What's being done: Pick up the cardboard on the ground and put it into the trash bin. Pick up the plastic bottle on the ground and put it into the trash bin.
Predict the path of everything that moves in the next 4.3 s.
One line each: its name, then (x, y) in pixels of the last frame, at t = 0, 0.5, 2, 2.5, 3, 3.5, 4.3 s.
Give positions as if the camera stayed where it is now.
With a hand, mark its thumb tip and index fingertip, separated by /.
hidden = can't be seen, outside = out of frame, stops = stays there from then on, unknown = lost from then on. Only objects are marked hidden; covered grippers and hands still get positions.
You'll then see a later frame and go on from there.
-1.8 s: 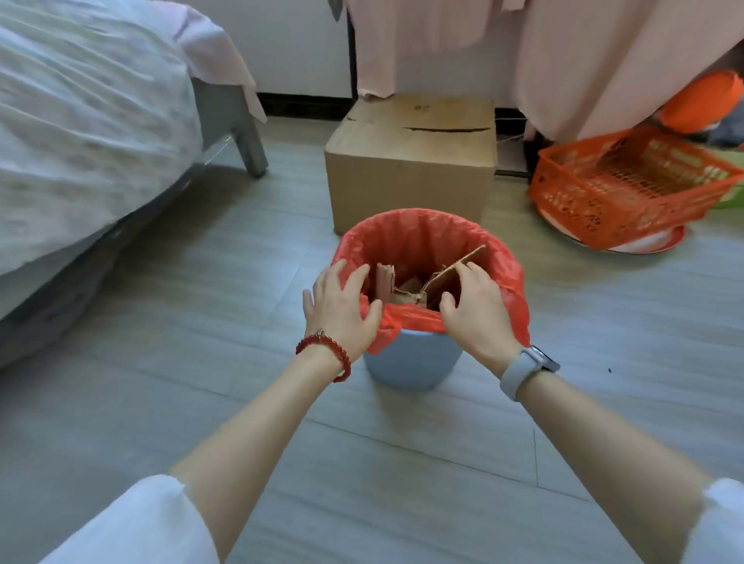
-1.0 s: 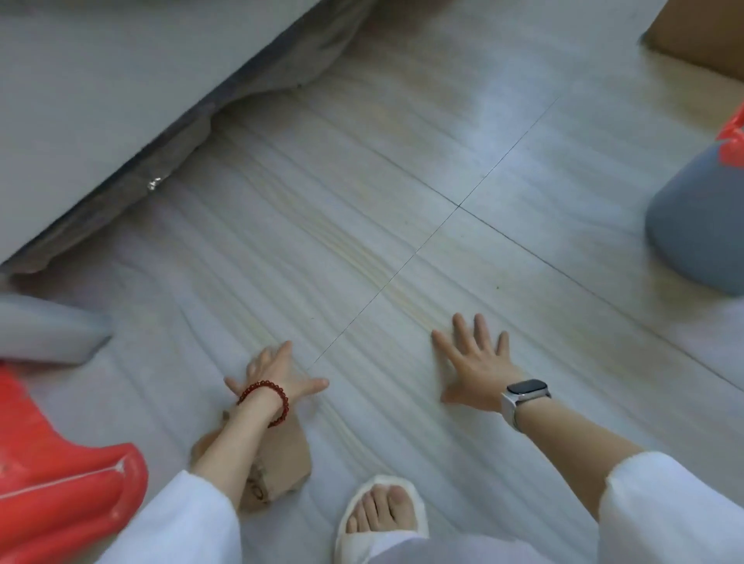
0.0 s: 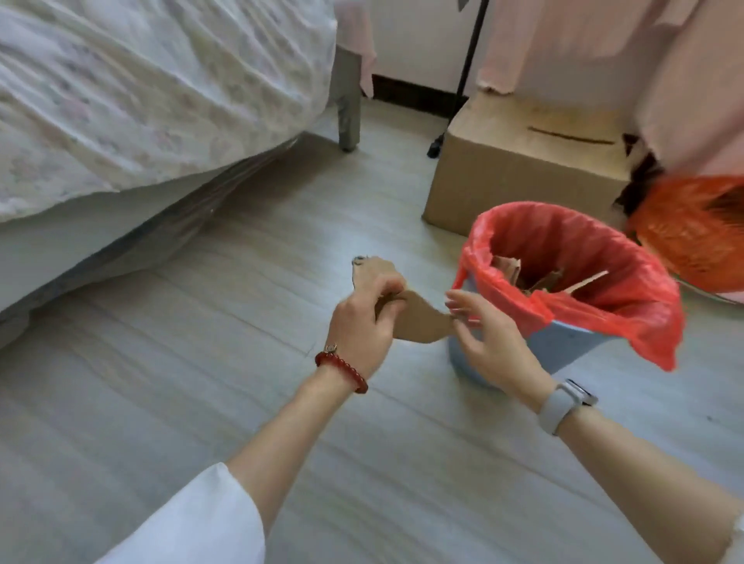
blue trash bin with red bag: (558, 291) (558, 291) (558, 291) (558, 291) (558, 291) (722, 446) outside
torn plain cardboard piece: (401, 305) (642, 156) hidden hidden outside stops
left hand: (396, 302)/(402, 291) (618, 195)/(635, 194) outside outside outside (651, 341)/(665, 310) outside
right hand: (448, 324)/(438, 295) (617, 347)/(614, 339) outside outside outside outside unknown

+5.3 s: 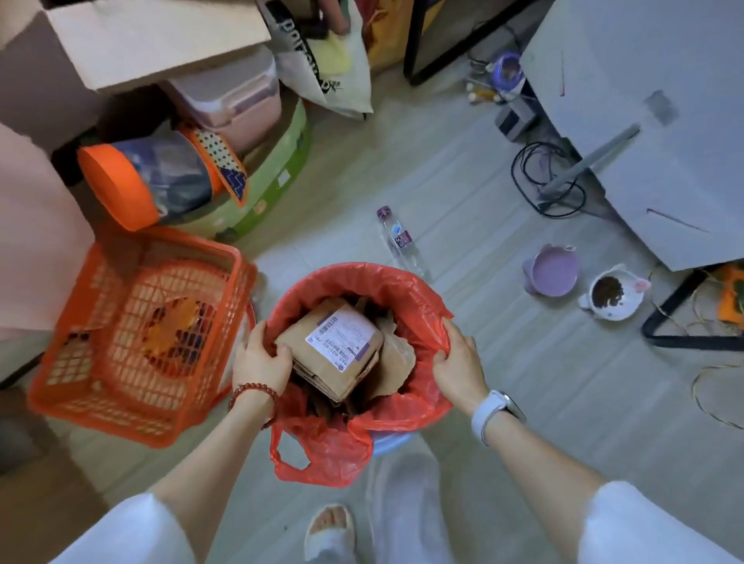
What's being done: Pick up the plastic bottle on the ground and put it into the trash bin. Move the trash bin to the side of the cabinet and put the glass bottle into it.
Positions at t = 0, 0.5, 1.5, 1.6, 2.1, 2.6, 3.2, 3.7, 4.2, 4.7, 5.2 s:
blue trash bin with red bag: (355, 361) (333, 305) (333, 292) (333, 292) (333, 292) (333, 292) (345, 291) (409, 318) outside outside hidden
clear plastic bottle with purple cap: (401, 242) (401, 242) (402, 241) (408, 235) (384, 236) (337, 284) (338, 524) stops
left hand: (281, 343)/(262, 317) (280, 266)/(258, 256) (364, 220)/(359, 227) (367, 220)/(360, 225) (294, 259)/(285, 238) (278, 280)/(256, 260) (281, 261)/(270, 240) (309, 232)/(323, 205) outside/(656, 538) outside unknown
right hand: (444, 353)/(443, 315) (391, 271)/(394, 258) (404, 266)/(422, 255) (412, 258)/(430, 248) (402, 260)/(420, 237) (344, 298)/(351, 278) (408, 292)/(415, 277) (520, 354)/(558, 315) outside unknown

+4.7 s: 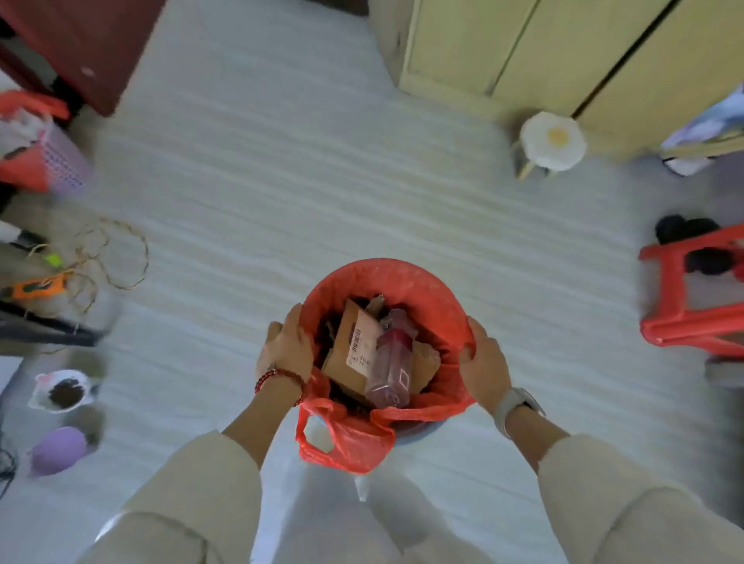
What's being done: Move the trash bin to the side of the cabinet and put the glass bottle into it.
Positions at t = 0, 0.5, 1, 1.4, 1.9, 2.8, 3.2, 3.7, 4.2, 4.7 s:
blue trash bin with red bag: (386, 355) (548, 207) (697, 141) (716, 116) (668, 163) (677, 163) stops
green glass bottle: hidden hidden outside outside outside outside outside outside outside (706, 128)
green glass bottle: hidden hidden outside outside outside outside outside outside outside (743, 160)
left hand: (293, 330)/(293, 304) (501, 139)/(503, 134) (667, 75)/(664, 72) (691, 73)/(690, 64) (643, 139)/(645, 138) outside outside outside outside outside
right hand: (462, 344)/(465, 315) (621, 233)/(632, 216) outside outside (711, 177)/(716, 174) outside outside outside outside outside

